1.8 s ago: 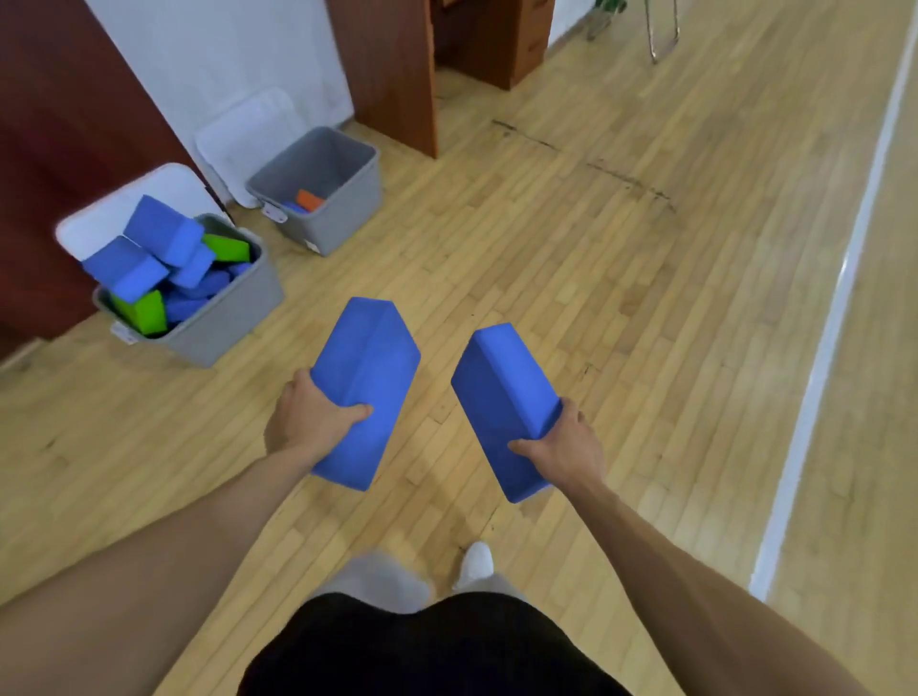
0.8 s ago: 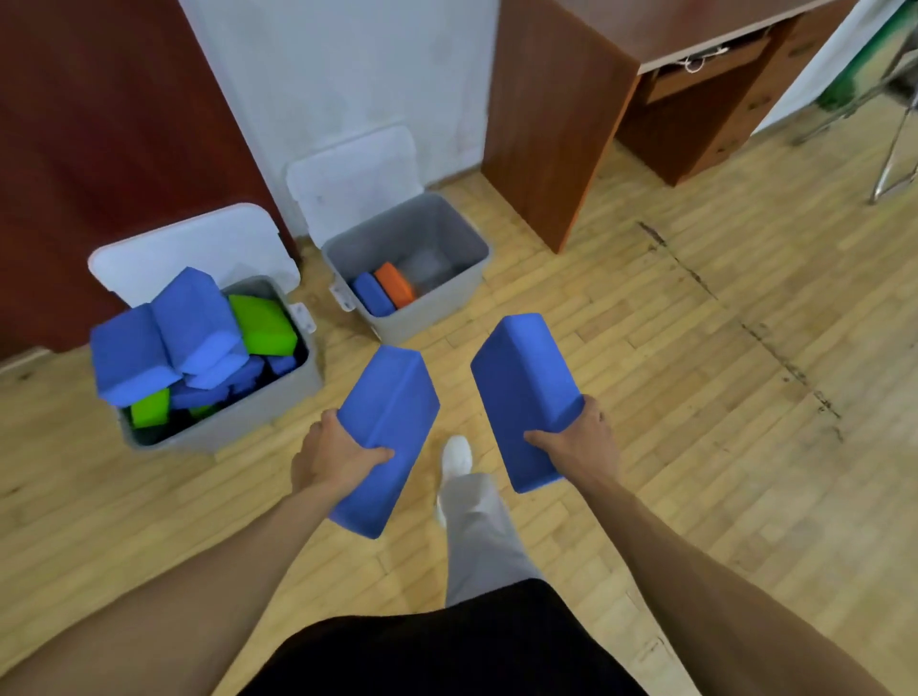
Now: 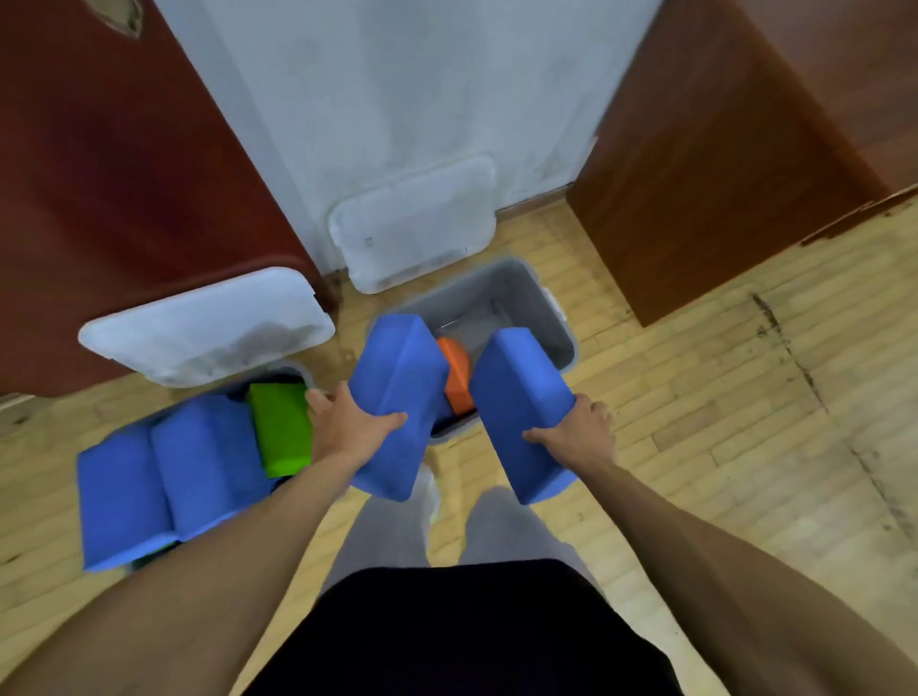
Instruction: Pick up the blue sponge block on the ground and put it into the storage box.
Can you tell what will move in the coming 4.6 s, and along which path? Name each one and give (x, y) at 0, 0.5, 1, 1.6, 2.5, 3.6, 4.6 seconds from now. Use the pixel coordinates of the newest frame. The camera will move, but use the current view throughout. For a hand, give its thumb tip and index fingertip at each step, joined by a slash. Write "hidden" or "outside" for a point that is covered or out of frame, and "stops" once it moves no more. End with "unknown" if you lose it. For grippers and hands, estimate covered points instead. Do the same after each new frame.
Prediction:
blue sponge block: (397, 402) (448, 351) (486, 339) (486, 339) hidden hidden hidden
blue sponge block: (524, 410) (532, 326) (518, 313) (518, 313) hidden hidden hidden
left hand: (408, 412)/(357, 392) (453, 327)/(421, 326) (474, 338)/(472, 337) (483, 356)/(487, 352) outside outside unknown
right hand: (522, 431)/(574, 403) (532, 333)/(566, 329) (519, 347)/(519, 344) (547, 326)/(541, 331) outside outside unknown

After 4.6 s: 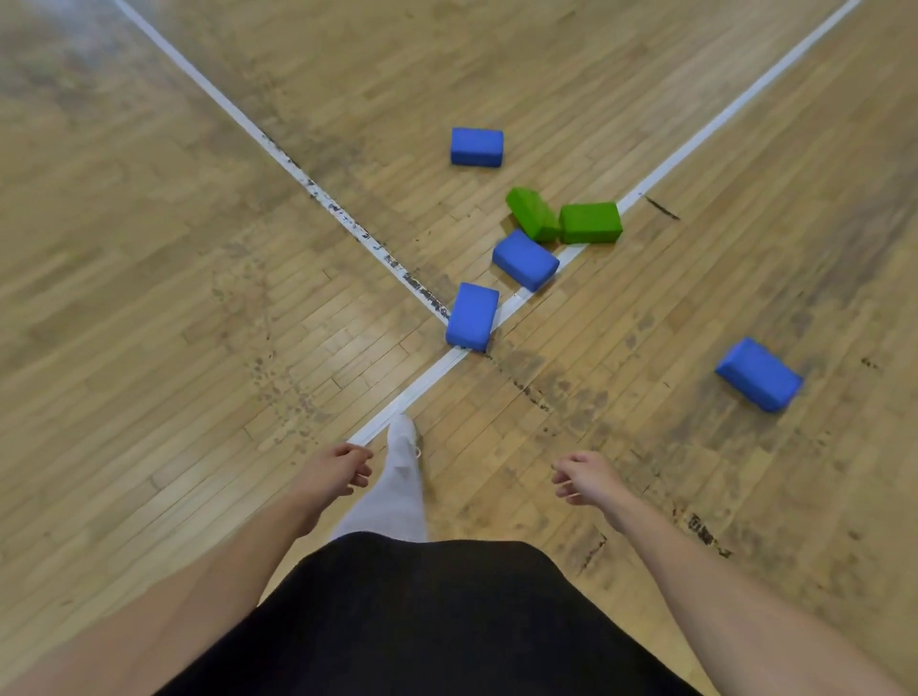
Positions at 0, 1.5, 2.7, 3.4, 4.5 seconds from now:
blue sponge block: (472, 316) (473, 315) (480, 281) (371, 164) outside
blue sponge block: (525, 260) (525, 260) (530, 263) (464, 137) outside
left hand: (362, 452)/(373, 459) (467, 310)/(455, 296) (490, 277)/(467, 268) (386, 147)/(333, 143) outside
right hand: (559, 464)/(554, 469) (490, 308)/(496, 309) (529, 268)/(544, 282) (472, 138)/(491, 101) outside

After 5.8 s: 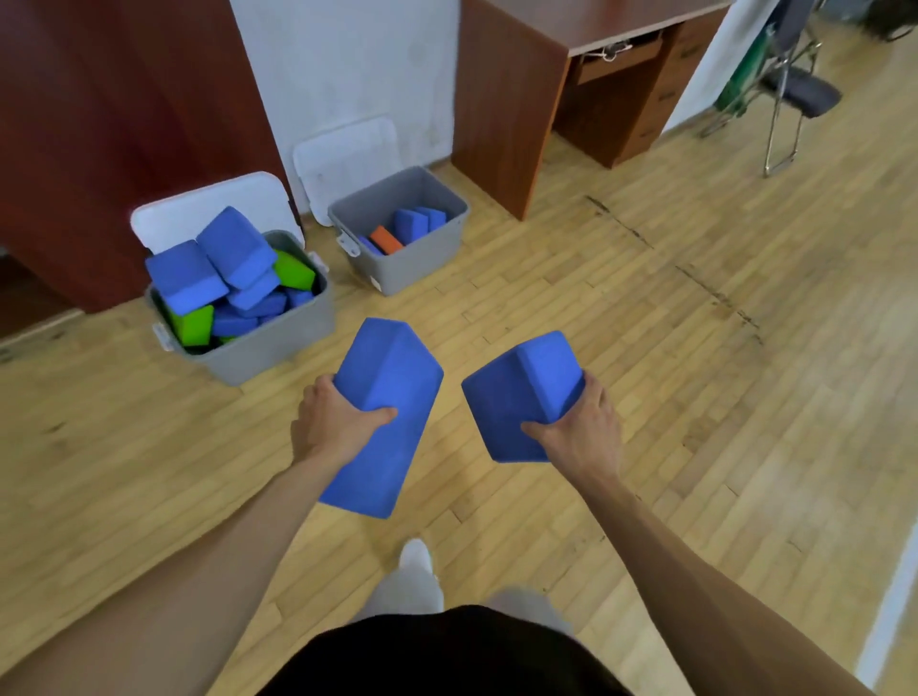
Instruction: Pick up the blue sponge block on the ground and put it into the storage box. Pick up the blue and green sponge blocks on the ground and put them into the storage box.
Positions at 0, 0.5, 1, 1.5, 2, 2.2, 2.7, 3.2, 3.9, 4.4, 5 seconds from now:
blue sponge block: (382, 413) (392, 249) (390, 136) (374, 88) (401, 138) (394, 177) (389, 220) (399, 185) (399, 185) hidden hidden
blue sponge block: (524, 396) (495, 217) (466, 111) (433, 74) (439, 131) (427, 164) (416, 199) (417, 164) (417, 164) hidden hidden
left hand: (396, 406)/(342, 381) (405, 241)/(360, 233) (396, 132)/(359, 131) (378, 81)/(348, 89) (393, 134)/(375, 144) (385, 174)/(373, 185) (379, 228)/(384, 245) (392, 195)/(390, 198) (363, 136)/(363, 131) (509, 374)/(505, 374) (539, 691)/(537, 675)
right hand: (523, 421)/(581, 369) (496, 229)/(537, 200) (468, 118)/(496, 96) (436, 77)/(460, 59) (441, 126)/(463, 134) (427, 158)/(446, 169) (423, 188)/(437, 204) (421, 183)/(421, 188) (358, 106)/(355, 118) (404, 308)/(403, 317) (310, 583)/(317, 581)

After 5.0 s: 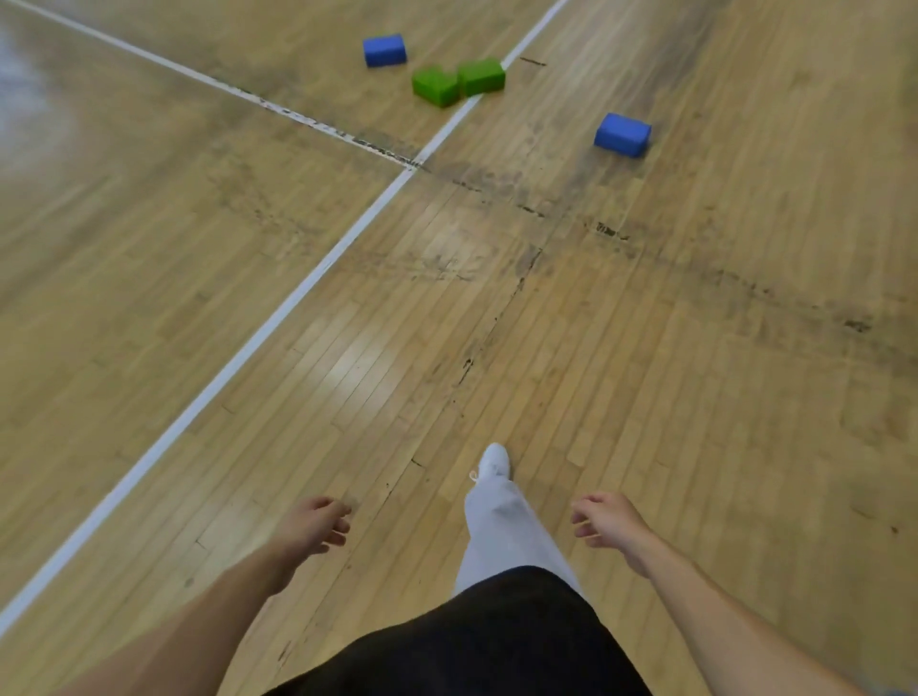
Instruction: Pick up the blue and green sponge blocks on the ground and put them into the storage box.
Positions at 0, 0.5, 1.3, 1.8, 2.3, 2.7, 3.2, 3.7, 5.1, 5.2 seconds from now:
blue sponge block: (622, 135) (622, 135) (622, 135) (622, 135) (622, 135) (622, 135) (622, 135) (620, 135) (473, 77) (472, 78)
left hand: (348, 502)/(350, 513) (373, 233)/(381, 242) (447, 55)/(450, 66) outside outside outside (618, 82)/(614, 90) (618, 124)/(601, 126) (476, 71)/(459, 69) (474, 74)/(458, 70)
right hand: (575, 506)/(570, 511) (570, 243)/(566, 251) (581, 97)/(577, 103) (647, 9)/(643, 17) outside outside (640, 94)/(641, 97) (631, 134)/(641, 143) (495, 63)/(504, 69) (494, 66)/(508, 74)

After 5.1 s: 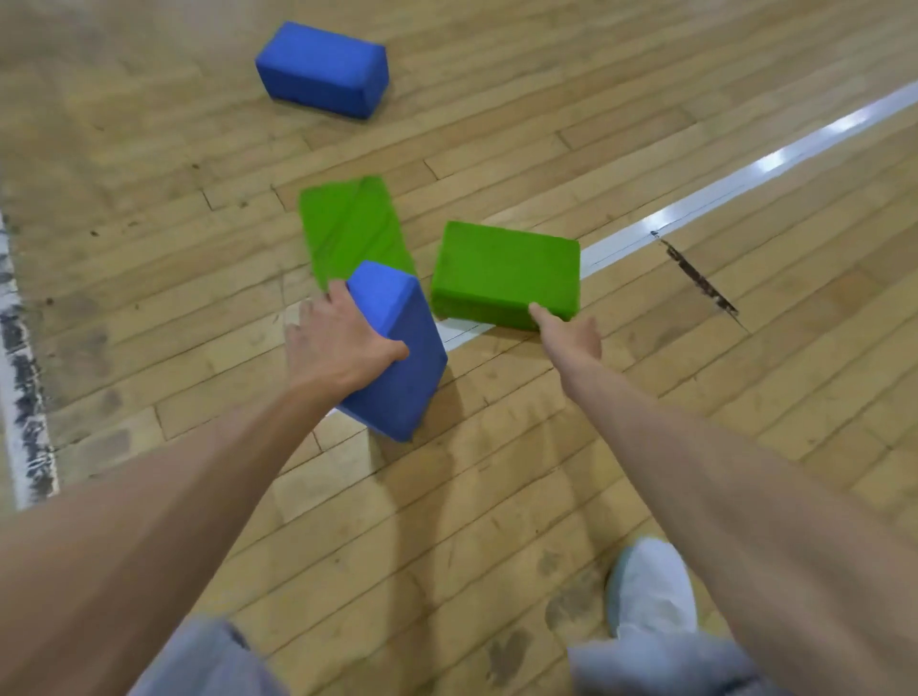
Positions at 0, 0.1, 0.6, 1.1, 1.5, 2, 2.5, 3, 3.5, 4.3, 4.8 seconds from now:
blue sponge block: (392, 349) (393, 345) (389, 340) outside hidden hidden hidden hidden hidden hidden hidden
green sponge block: (506, 273) (506, 276) (497, 285) (474, 372) hidden hidden hidden hidden hidden hidden hidden
left hand: (408, 345)/(347, 296) (404, 341)/(347, 294) (391, 335)/(334, 279) (1, 503)/outside unknown
right hand: (533, 305)/(569, 321) (538, 295)/(584, 324) (509, 300)/(540, 321) (475, 385)/(581, 284) unknown

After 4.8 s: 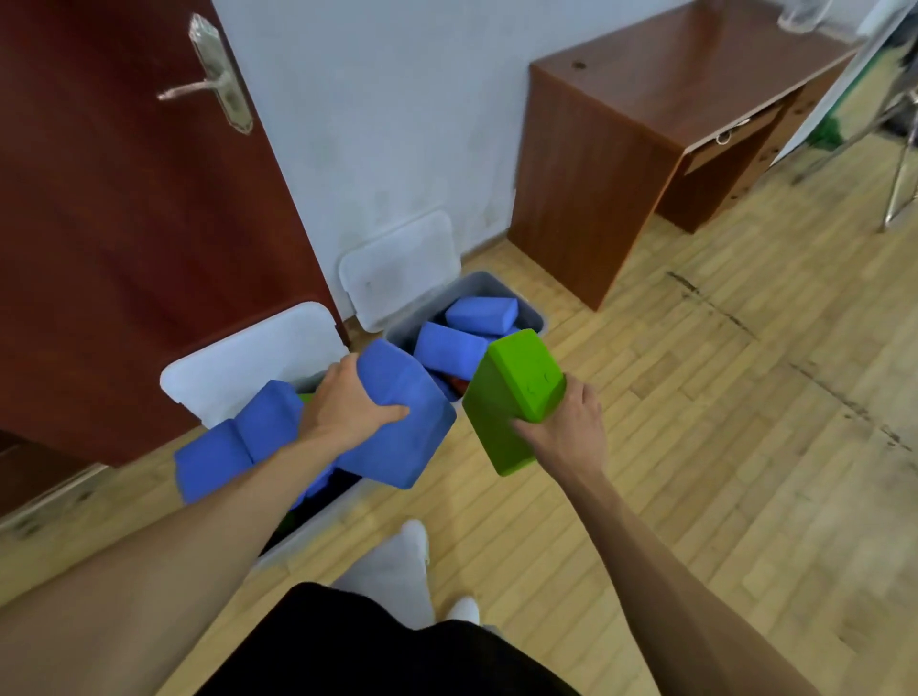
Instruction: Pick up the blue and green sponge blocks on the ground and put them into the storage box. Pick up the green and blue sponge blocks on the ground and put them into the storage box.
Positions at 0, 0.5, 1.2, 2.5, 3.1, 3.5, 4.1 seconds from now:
blue sponge block: (397, 413) (404, 290) (431, 293) (442, 324) (442, 324) (442, 324) hidden
green sponge block: (514, 399) (501, 274) (504, 255) (483, 300) (483, 300) (483, 300) hidden
left hand: (410, 408)/(365, 363) (413, 260)/(378, 250) (415, 275)/(409, 301) (424, 298)/(427, 309) (456, 404)/(463, 406) (558, 620)/(559, 608) outside
right hand: (508, 421)/(561, 381) (493, 266)/(530, 241) (511, 236)/(531, 263) (468, 288)/(471, 298) (517, 314)/(522, 320) (504, 403)/(509, 404) outside

